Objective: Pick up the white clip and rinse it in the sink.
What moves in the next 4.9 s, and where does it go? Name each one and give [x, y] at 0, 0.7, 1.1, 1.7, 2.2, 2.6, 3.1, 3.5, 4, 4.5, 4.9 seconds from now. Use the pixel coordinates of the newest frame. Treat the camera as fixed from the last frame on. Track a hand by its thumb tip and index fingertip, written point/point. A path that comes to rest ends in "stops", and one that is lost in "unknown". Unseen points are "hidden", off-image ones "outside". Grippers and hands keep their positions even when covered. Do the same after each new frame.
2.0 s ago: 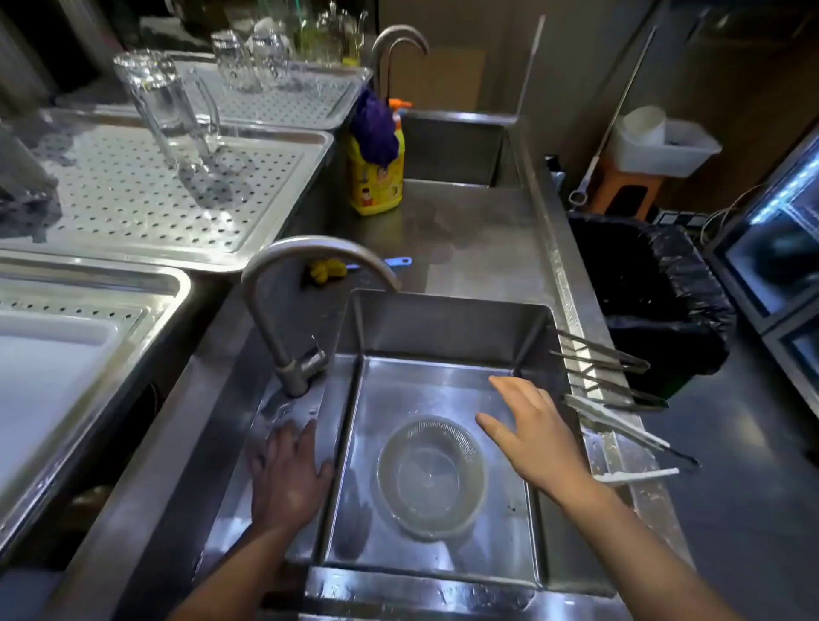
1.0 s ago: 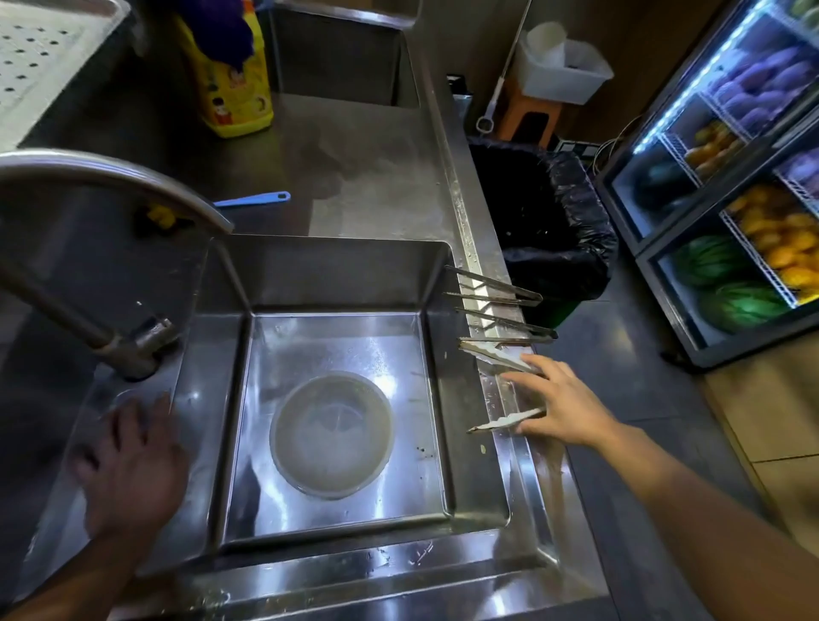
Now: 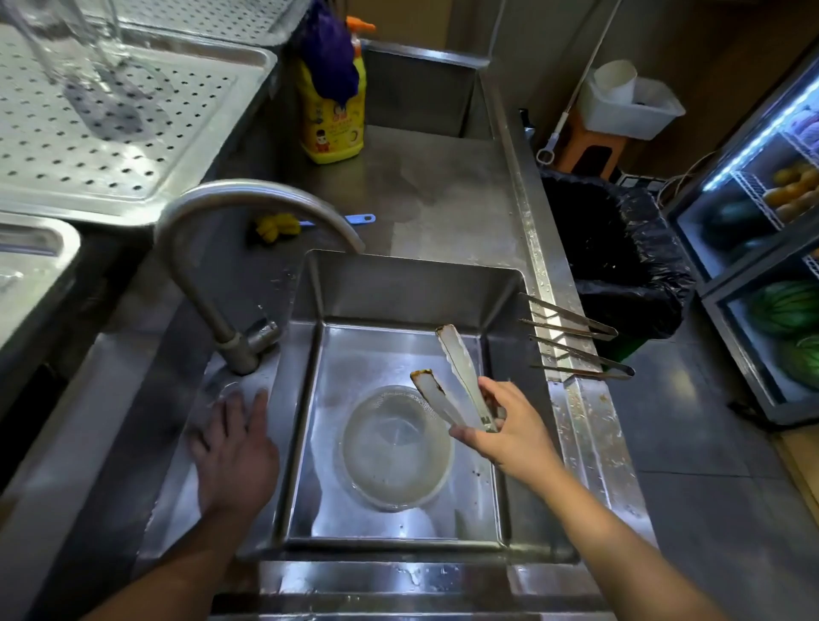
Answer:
white tongs: [459, 387] [347, 398] [225, 392] [161, 388] [176, 394] [176, 384] [167, 380] [187, 381] [174, 387] [174, 387] [196, 382]
left hand: [260, 450]/[254, 408] [319, 442]/[312, 398] [319, 465]/[330, 409] [245, 479]/[254, 425] [248, 487]/[258, 437] [248, 479]/[259, 429] [250, 477]/[262, 425] [251, 478]/[260, 437] [247, 485]/[258, 445] [248, 486]/[257, 445] [260, 474]/[266, 440]
right hand: [450, 432]/[464, 380] [368, 421]/[374, 402] [294, 425]/[303, 408] [245, 306]/[255, 304] [267, 305]/[271, 320] [271, 305]/[270, 318] [280, 311]/[279, 318] [278, 312]/[276, 317] [281, 320]/[275, 321] [280, 323]/[277, 320] [316, 332]/[310, 340]

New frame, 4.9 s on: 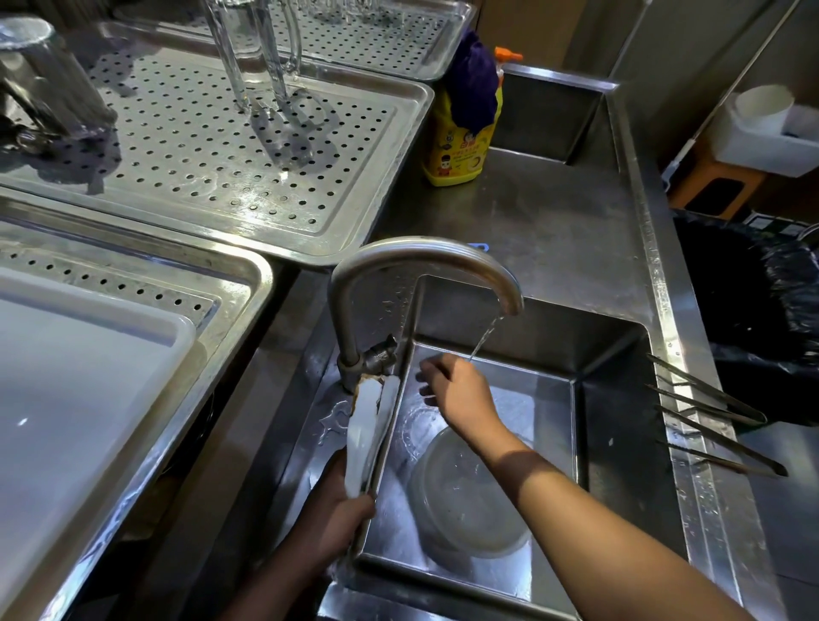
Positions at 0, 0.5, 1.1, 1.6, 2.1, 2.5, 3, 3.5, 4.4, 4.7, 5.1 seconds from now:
white tongs: [365, 438] [402, 442] [418, 414] [423, 405] [437, 402] [435, 408] [434, 400] [439, 412] [433, 388] [445, 385] [445, 369]
left hand: [371, 509]/[376, 472] [385, 507]/[402, 456] [413, 473]/[417, 467] [416, 464]/[429, 435] [432, 464]/[448, 424] [426, 471]/[444, 422] [435, 456]/[452, 421] [465, 449]/[458, 428] [442, 426]/[446, 400] [451, 417]/[448, 390] [436, 403]/[448, 368]
right hand: [430, 367]/[422, 374] [418, 372]/[408, 384] [453, 372]/[446, 385] [459, 371]/[454, 370] [464, 395]/[462, 373] [476, 357]/[468, 379] [482, 337]/[452, 352] [470, 327]/[466, 354] [461, 354]/[456, 344] [467, 360]/[465, 341] [472, 346]/[478, 320]

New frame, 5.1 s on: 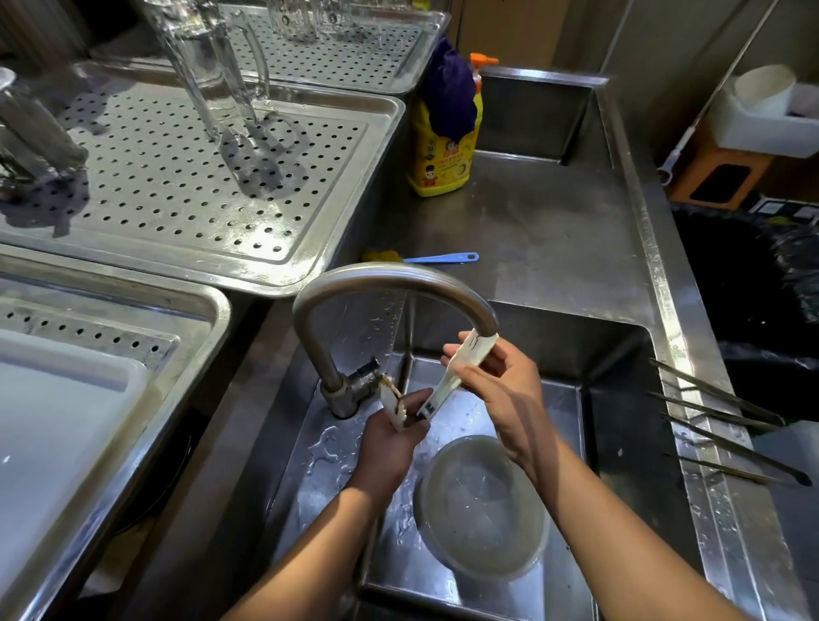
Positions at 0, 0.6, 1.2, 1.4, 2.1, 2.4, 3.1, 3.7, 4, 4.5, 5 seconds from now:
white tongs: [430, 391] [446, 383] [423, 403] [416, 416] [412, 430] [414, 430] [439, 429] [435, 440] [433, 417] [426, 420] [446, 427]
left hand: [424, 427]/[434, 389] [435, 430]/[456, 380] [419, 441]/[420, 419] [415, 450]/[417, 429] [418, 484]/[417, 462] [419, 477]/[425, 436] [425, 484]/[418, 421] [412, 503]/[422, 442] [439, 453]/[445, 439] [419, 415]/[435, 436] [426, 410]/[444, 416]
right hand: [456, 366]/[460, 338] [439, 400]/[439, 389] [470, 352]/[461, 349] [463, 357]/[453, 367] [452, 372]/[437, 368] [448, 365]/[435, 367] [459, 366]/[452, 359] [450, 372]/[444, 368] [483, 342]/[461, 360] [460, 385]/[442, 383] [475, 367]/[462, 370]

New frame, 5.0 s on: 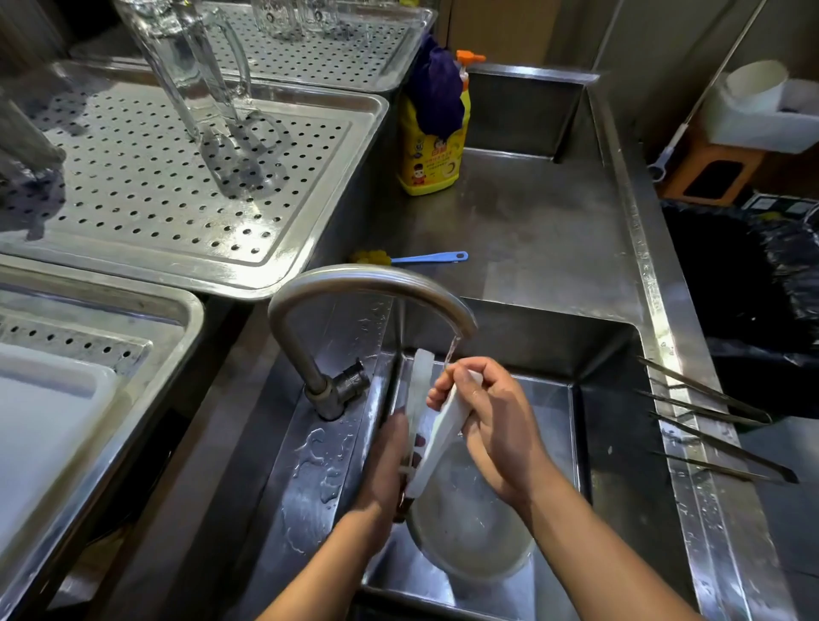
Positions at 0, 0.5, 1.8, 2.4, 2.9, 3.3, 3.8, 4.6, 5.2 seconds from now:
white tongs: [429, 429] [435, 443] [404, 422] [427, 431] [427, 428] [438, 417] [444, 389] [454, 395] [465, 407]
left hand: [409, 412]/[429, 417] [441, 515]/[440, 469] [423, 425]/[425, 433] [435, 431]/[440, 441] [430, 417]/[435, 419] [457, 468]/[441, 410] [447, 452]/[458, 403] [449, 383]/[451, 392] [438, 353]/[436, 365]
right hand: [456, 368]/[444, 372] [438, 371]/[435, 389] [446, 360]/[434, 353] [448, 369]/[442, 357] [436, 378]/[444, 361] [437, 368]/[440, 374] [438, 362]/[433, 369] [494, 384]/[510, 377] [467, 399]/[469, 381]

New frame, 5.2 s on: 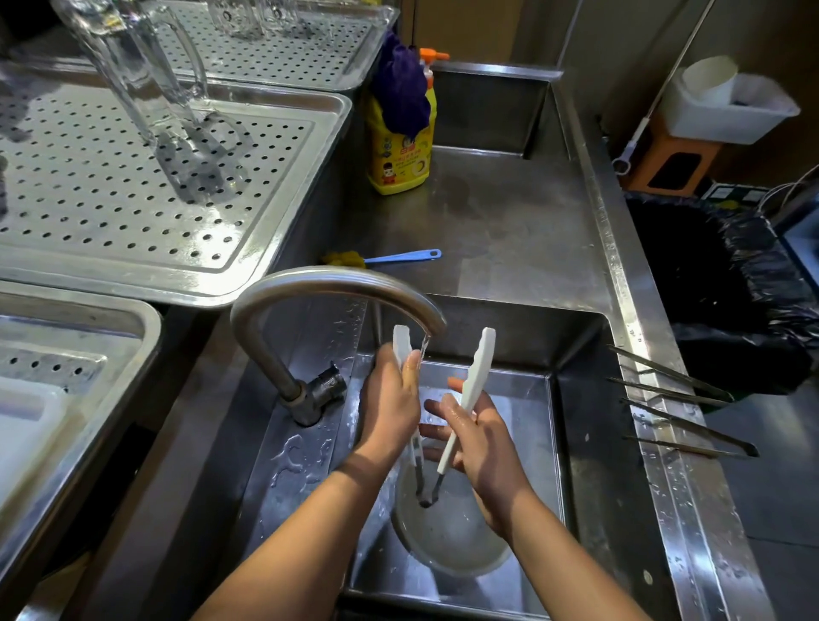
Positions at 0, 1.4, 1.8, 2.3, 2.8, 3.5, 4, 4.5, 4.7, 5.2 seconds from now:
white tongs: [442, 403] [435, 411] [454, 430] [436, 403] [419, 388] [391, 350] [399, 325] [411, 403] [408, 420] [400, 368]
left hand: [413, 351]/[411, 363] [427, 397]/[434, 391] [429, 367]/[437, 396] [417, 362]/[436, 367] [392, 303]/[427, 322] [386, 308]/[400, 311] [401, 323]/[419, 361] [409, 336]/[408, 336] [385, 318]/[411, 343] [404, 342]/[422, 370]
right hand: [442, 395]/[444, 378] [454, 372]/[410, 394] [459, 407]/[430, 424] [424, 383]/[422, 387] [402, 402]/[407, 409] [417, 342]/[383, 371] [416, 334]/[386, 369] [414, 417]/[416, 441] [406, 424]/[418, 446] [399, 365]/[392, 373]

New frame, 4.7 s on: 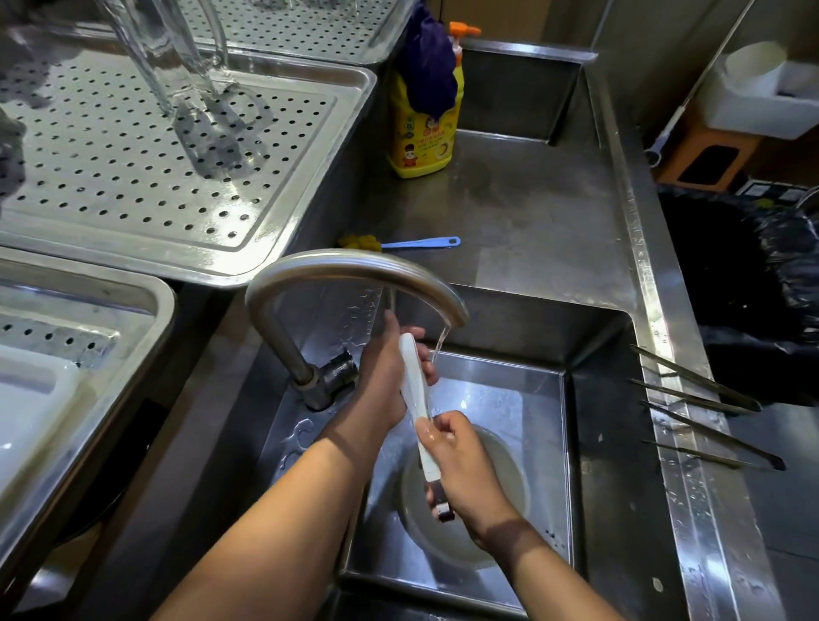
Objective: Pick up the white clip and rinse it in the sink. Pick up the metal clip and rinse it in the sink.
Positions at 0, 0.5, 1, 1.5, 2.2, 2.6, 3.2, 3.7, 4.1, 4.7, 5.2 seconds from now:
white tongs: [421, 412] [416, 359] [438, 369] [460, 383] [413, 395] [417, 368] [451, 418] [451, 480] [450, 496] [480, 505] [480, 505]
left hand: [402, 306]/[428, 333] [421, 333]/[438, 362] [405, 332]/[445, 361] [429, 348]/[467, 384] [399, 382]/[423, 388] [403, 380]/[417, 396] [347, 454]/[351, 433] [334, 469]/[343, 420] [336, 469]/[343, 418] [341, 476]/[347, 424] [340, 487]/[346, 429]
right hand: [419, 416]/[430, 439] [415, 356]/[407, 363] [439, 376]/[452, 393] [464, 379]/[473, 367] [401, 356]/[400, 364] [396, 319]/[406, 310] [429, 355]/[432, 376] [425, 487]/[468, 443] [424, 496]/[469, 445] [487, 491]/[497, 465] [695, 469]/[702, 440]

